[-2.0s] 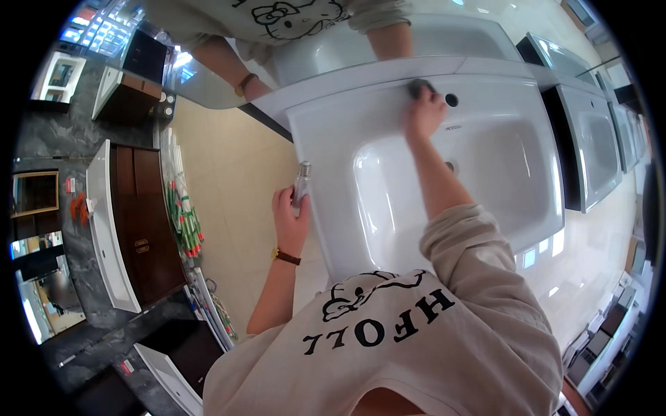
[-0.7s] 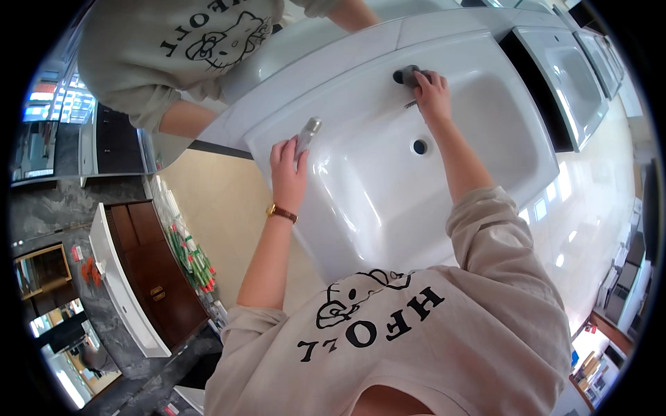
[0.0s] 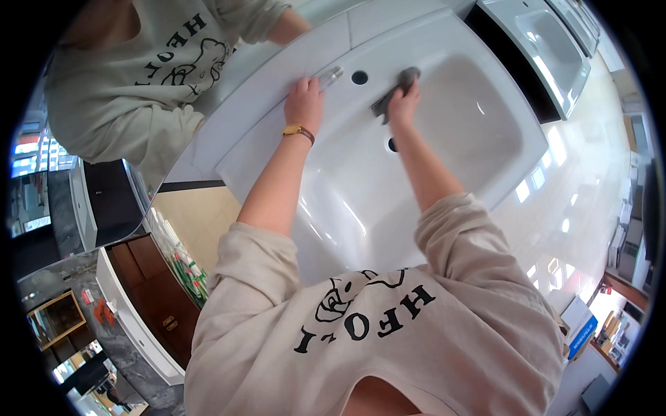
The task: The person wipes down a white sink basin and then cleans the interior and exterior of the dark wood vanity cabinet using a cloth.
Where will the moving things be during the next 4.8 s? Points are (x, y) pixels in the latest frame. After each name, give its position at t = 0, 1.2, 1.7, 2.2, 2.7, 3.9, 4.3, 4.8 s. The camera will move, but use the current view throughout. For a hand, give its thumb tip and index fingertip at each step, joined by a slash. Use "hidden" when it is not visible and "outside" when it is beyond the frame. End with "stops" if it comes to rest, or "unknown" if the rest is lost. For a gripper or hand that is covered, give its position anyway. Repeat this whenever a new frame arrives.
gray cleaning cloth: (395, 94) (320, 202) (269, 185) (370, 245) (411, 249) (426, 220) (434, 244) (441, 311)
dark wood cabinet door with round knob: hidden hidden hidden hidden hidden (392, 239) (399, 241) (400, 294)
left hand: (323, 94)/(316, 81) (298, 235)/(284, 221) (285, 234)/(274, 222) (307, 242)/(293, 230) (336, 277)/(325, 268) (358, 285)/(335, 262) (367, 284)/(351, 269) (430, 309)/(427, 292)
right hand: (398, 88)/(415, 77) (322, 206)/(317, 190) (283, 194)/(267, 184) (381, 254)/(369, 242) (428, 258)/(412, 251) (432, 222)/(427, 208) (438, 243)/(437, 227) (453, 313)/(448, 303)

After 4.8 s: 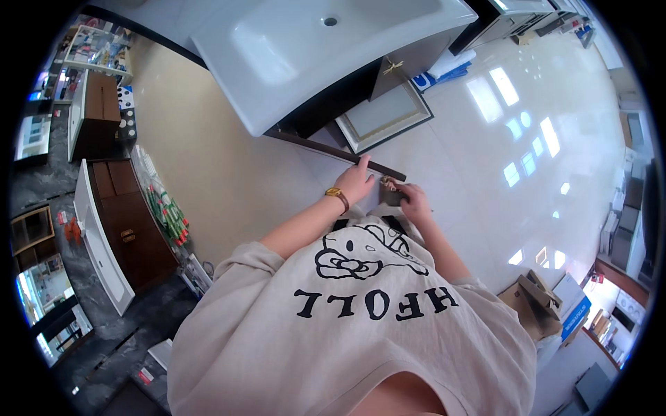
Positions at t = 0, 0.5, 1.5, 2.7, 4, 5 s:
gray cleaning cloth: (391, 194) (340, 169) (322, 186) (281, 141) (363, 217) (397, 78)
dark wood cabinet door with round knob: (335, 153) (324, 168) (307, 178) (310, 187) (318, 177) (339, 118)
left hand: (372, 177)/(367, 157) (363, 202)/(341, 182) (367, 215)/(340, 200) (358, 219)/(338, 203) (329, 203)/(344, 205) (364, 108)/(364, 122)
right hand: (407, 199)/(399, 184) (357, 174)/(343, 162) (335, 189)/(319, 181) (296, 143)/(270, 138) (379, 213)/(354, 222) (407, 82)/(397, 72)

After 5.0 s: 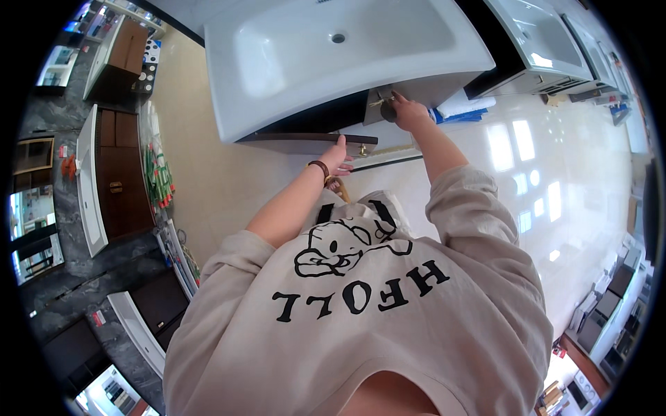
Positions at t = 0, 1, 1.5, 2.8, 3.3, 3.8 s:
gray cleaning cloth: (390, 109) (431, 146) (445, 126) (416, 161) (476, 103) (482, 164)
dark wood cabinet door with round knob: (310, 140) (301, 129) stops
dark wood cabinet door with dragonfly handle: (421, 94) (439, 109) (443, 115) (445, 112) (440, 112) (416, 90)
left hand: (344, 134)/(345, 146) (405, 159)/(396, 146) (410, 167)/(403, 156) (408, 172)/(403, 156) (405, 167)/(397, 151) (390, 144)/(383, 138)
right hand: (399, 117)/(392, 103) (446, 156)/(432, 142) (458, 137)/(443, 127) (434, 169)/(413, 157) (481, 113)/(477, 94) (483, 165)/(479, 154)

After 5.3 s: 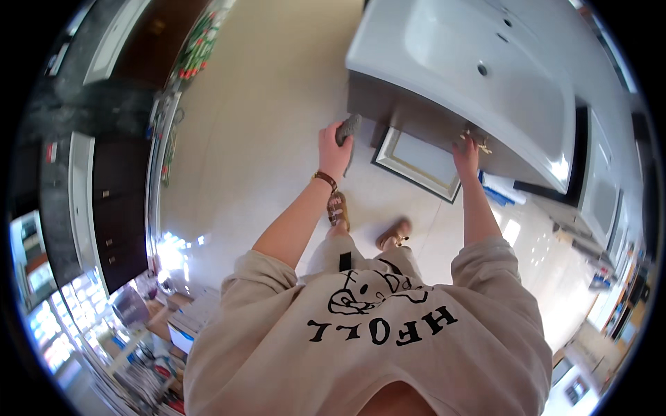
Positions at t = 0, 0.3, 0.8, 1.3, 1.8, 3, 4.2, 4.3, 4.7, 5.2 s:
gray cleaning cloth: (349, 133) (358, 86) (446, 107) (414, 99) (431, 115) (385, 90) (421, 125) (402, 126) (355, 66) (444, 98)
left hand: (348, 137)/(339, 122) (371, 92)/(352, 79) (440, 117)/(456, 119) (414, 103)/(425, 102) (427, 120)/(439, 119) (390, 101)/(401, 99) (413, 130)/(427, 132) (398, 129)/(412, 132) (364, 72)/(357, 67) (433, 105)/(450, 108)
right hand: (455, 146)/(464, 133) (454, 147)/(464, 135) (457, 159)/(469, 154) (448, 154)/(468, 147) (447, 152)/(462, 145) (446, 129)/(467, 129) (462, 134)/(467, 123) (463, 135)/(466, 124) (459, 132)/(467, 126) (451, 122)/(466, 122)

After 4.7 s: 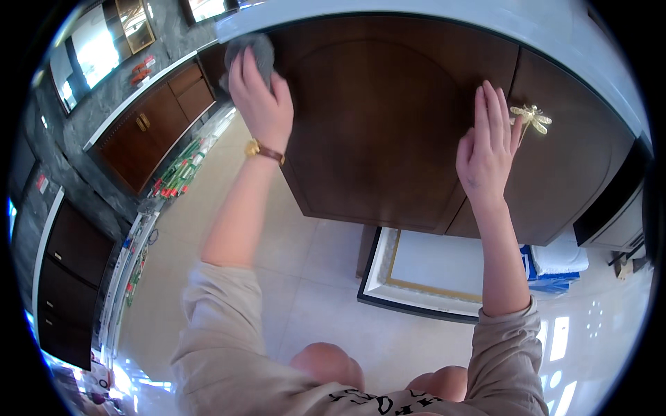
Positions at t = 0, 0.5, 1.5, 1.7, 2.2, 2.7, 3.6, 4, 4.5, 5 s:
gray cleaning cloth: (250, 58) (410, 53) (419, 205) (415, 141) (298, 185) (414, 162) (522, 147) (505, 176) (529, 200) (551, 121)
left hand: (274, 79)/(250, 55) (408, 93)/(430, 65) (408, 215)/(429, 213) (425, 188)/(447, 172) (309, 207)/(311, 189) (427, 195)/(448, 179) (488, 144)/(496, 147) (505, 111)/(542, 104) (508, 111)/(534, 102) (502, 112)/(534, 113)
right hand: (479, 133)/(480, 88) (457, 126)/(476, 89) (465, 134)/(478, 87) (465, 132)/(477, 85) (458, 129)/(474, 83) (447, 128)/(464, 88) (507, 173)/(530, 151) (504, 205)/(530, 176) (530, 226)/(557, 206) (541, 134)/(557, 111)

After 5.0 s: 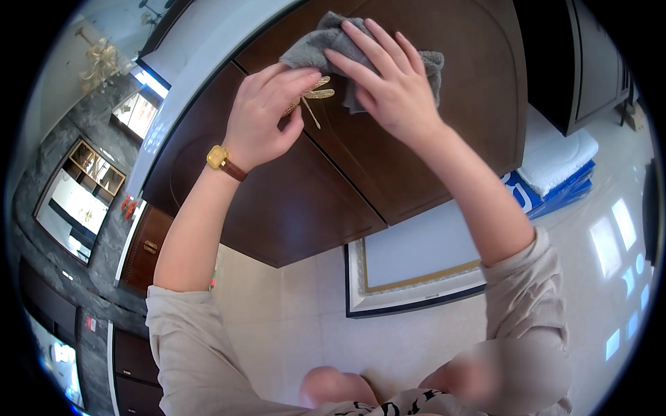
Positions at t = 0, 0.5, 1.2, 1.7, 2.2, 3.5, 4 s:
gray cleaning cloth: (359, 57) (406, 39) (469, 57) (411, 191) (340, 150) (361, 178) (508, 151)
gold dragonfly handle: (310, 94) (308, 92) (306, 91) (306, 87) (307, 89) (300, 86) (295, 85)
left hand: (300, 106)/(316, 79) (299, 94)/(293, 75) (286, 89)/(286, 82) (288, 83)/(290, 77) (285, 82)/(290, 76) (275, 79)/(283, 74) (266, 78)/(276, 71)
right hand: (370, 77)/(344, 45) (391, 27)/outside (451, 70)/(455, 32) (411, 202)/(382, 195) (336, 171)/(312, 149) (362, 197)/(343, 181) (514, 144)/(530, 135)

